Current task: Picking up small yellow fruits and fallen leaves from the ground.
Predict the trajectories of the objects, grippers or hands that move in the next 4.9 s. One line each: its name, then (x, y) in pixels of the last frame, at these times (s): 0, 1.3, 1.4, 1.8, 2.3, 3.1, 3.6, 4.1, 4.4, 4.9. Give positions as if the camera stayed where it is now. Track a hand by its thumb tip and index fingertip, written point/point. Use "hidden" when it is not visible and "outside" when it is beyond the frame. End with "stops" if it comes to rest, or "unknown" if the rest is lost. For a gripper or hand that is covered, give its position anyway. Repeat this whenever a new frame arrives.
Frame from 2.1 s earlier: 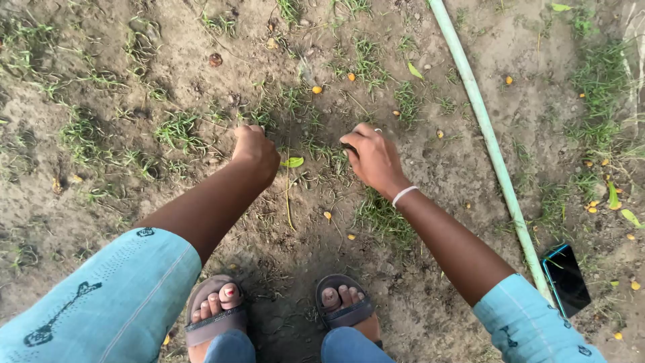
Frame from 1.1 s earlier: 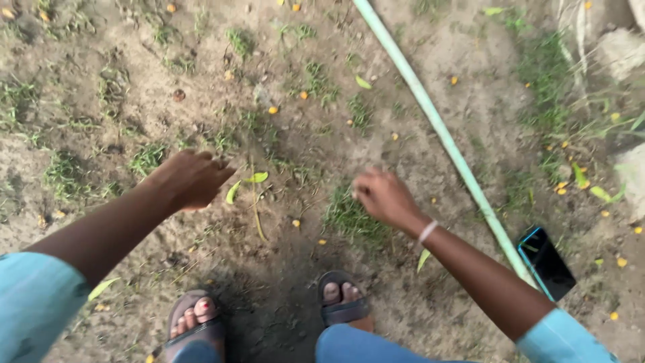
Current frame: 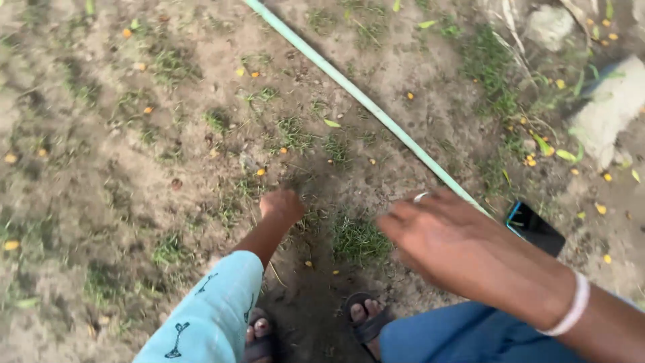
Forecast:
small bunch of green grass: hidden hidden hidden (309, 194) (306, 193) (298, 185) (299, 191) (289, 183) (289, 186) (291, 188)
left hand: (302, 203)/(289, 206) (299, 210)/(301, 202) (298, 209)/(304, 197) (305, 208)/(305, 186) (304, 201)/(298, 197) (300, 188)/(305, 192) (296, 199)/(289, 194) (291, 180)/(292, 179) (286, 187)/(293, 189) (289, 196)/(286, 194)
right hand: (411, 244)/(393, 223) (444, 318)/(434, 290) (448, 306)/(438, 274) (409, 257)/(414, 242) (405, 276)/(406, 254) (409, 275)/(408, 253) (408, 274)/(409, 256) (405, 276)/(407, 257) stops

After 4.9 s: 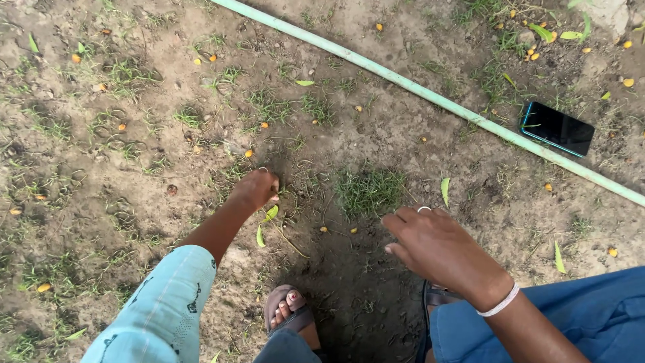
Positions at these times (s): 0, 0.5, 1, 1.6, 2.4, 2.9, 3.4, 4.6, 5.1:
small bunch of green grass: (276, 185) (256, 174) (269, 192) (265, 185) (286, 185) (349, 187) hidden hidden hidden
left hand: (276, 193)/(273, 191) (259, 183)/(258, 182) (268, 202)/(265, 193) (268, 191)/(268, 190) (278, 193)/(282, 191) (348, 192)/(347, 193) (291, 212)/(275, 202) (265, 215)/(265, 215) (282, 212)/(278, 210)

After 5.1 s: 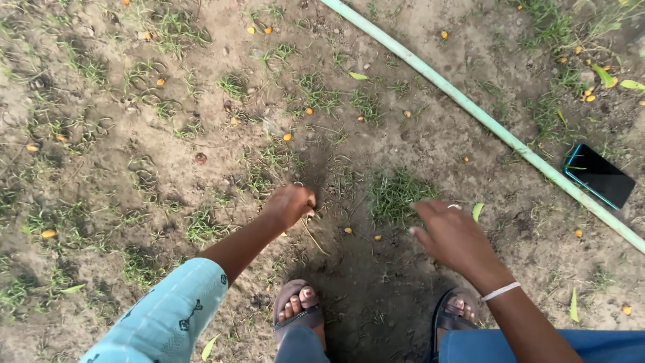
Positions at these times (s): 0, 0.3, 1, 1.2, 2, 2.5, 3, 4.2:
left hand: (313, 210)/(308, 208) (305, 211)/(308, 207) (387, 206)/(382, 190) (312, 189)/(315, 183) (252, 184)/(244, 182) (240, 189)/(239, 182) (241, 191)/(237, 182) (200, 199)/(199, 210)
right hand: (411, 235)/(410, 209) (417, 236)/(420, 213) (415, 236)/(420, 211) (418, 235)/(422, 212) (415, 235)/(417, 211) (338, 246)/(332, 223) (320, 210)/(313, 185) (244, 202)/(239, 190)

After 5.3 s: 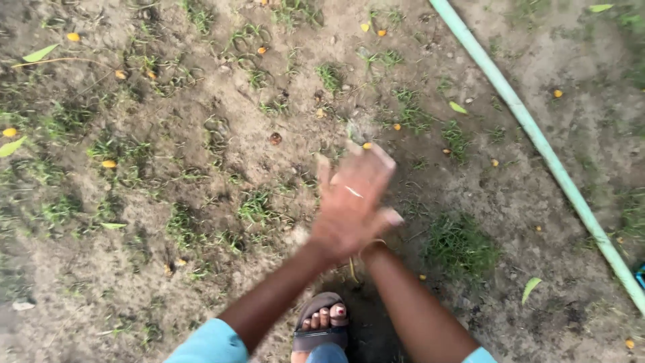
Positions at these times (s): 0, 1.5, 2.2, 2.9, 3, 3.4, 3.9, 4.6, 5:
small tuft of grass with roots: hidden (287, 177) (291, 166) (299, 175) (299, 175) (307, 166) hidden hidden hidden
left hand: (385, 203)/(369, 157) (289, 193)/(290, 171) (271, 188)/(279, 174) (300, 177)/(299, 171) (308, 180)/(299, 174) (294, 177)/(296, 180) (262, 157)/(274, 157) (278, 168)/(287, 166) (305, 182)/(308, 177)
right hand: (335, 180)/(335, 178) (349, 202)/(349, 193) (355, 207)/(353, 201) (362, 216)/(361, 209) (362, 216)/(361, 210) (363, 215)/(361, 207) (265, 331)/(251, 318) (317, 199)/(322, 204) (327, 205)/(328, 209)

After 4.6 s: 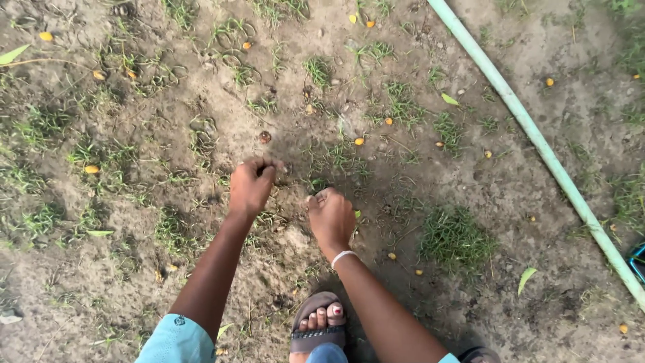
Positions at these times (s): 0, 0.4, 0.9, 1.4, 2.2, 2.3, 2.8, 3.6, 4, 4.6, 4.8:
pinch of green grass blades: hidden (318, 159) (310, 167) (342, 197) hidden hidden hidden hidden hidden hidden hidden
left hand: (269, 168)/(278, 165) (298, 181)/(300, 175) (308, 181)/(303, 180) (345, 201)/(344, 208) (326, 153)/(308, 152) (321, 151)/(297, 142) (306, 149)/(304, 139) (402, 225)/(396, 205) (328, 174)/(328, 175) (330, 178)/(313, 174) (320, 176)/(320, 173)
right hand: (310, 197)/(315, 203) (321, 203)/(322, 207) (351, 211)/(353, 212) (401, 227)/(401, 229) (422, 239)/(432, 232) (418, 240)/(421, 234) (411, 242)/(412, 237) (426, 233)/(428, 227) (411, 243)/(429, 223) (410, 249)/(427, 226) (410, 250)/(428, 226)

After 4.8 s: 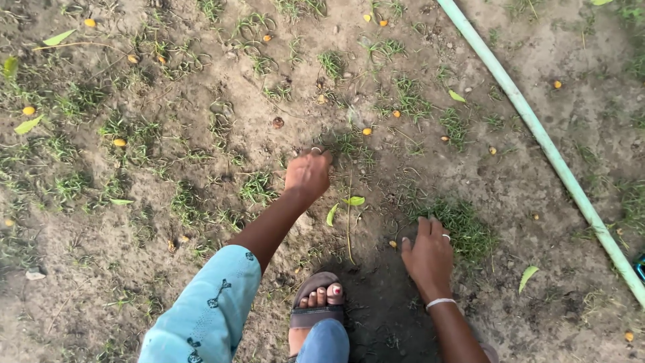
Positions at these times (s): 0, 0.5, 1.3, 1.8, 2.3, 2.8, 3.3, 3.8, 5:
left hand: (322, 166)/(322, 164) (404, 210)/(398, 212) (438, 214)/(443, 187) (401, 180)/(407, 171) (362, 185)/(365, 170) (370, 144)/(377, 143) (362, 144)/(370, 147) (385, 139)/(393, 145) (363, 139)/(370, 143)
right hand: (405, 241)/(423, 219) (405, 242)/(422, 220) (643, 336)/(621, 306) (540, 295)/(537, 283) (452, 200)/(452, 192) (451, 166)/(452, 162) (450, 188)/(443, 183) (460, 190)/(458, 185) (452, 166)/(452, 162)

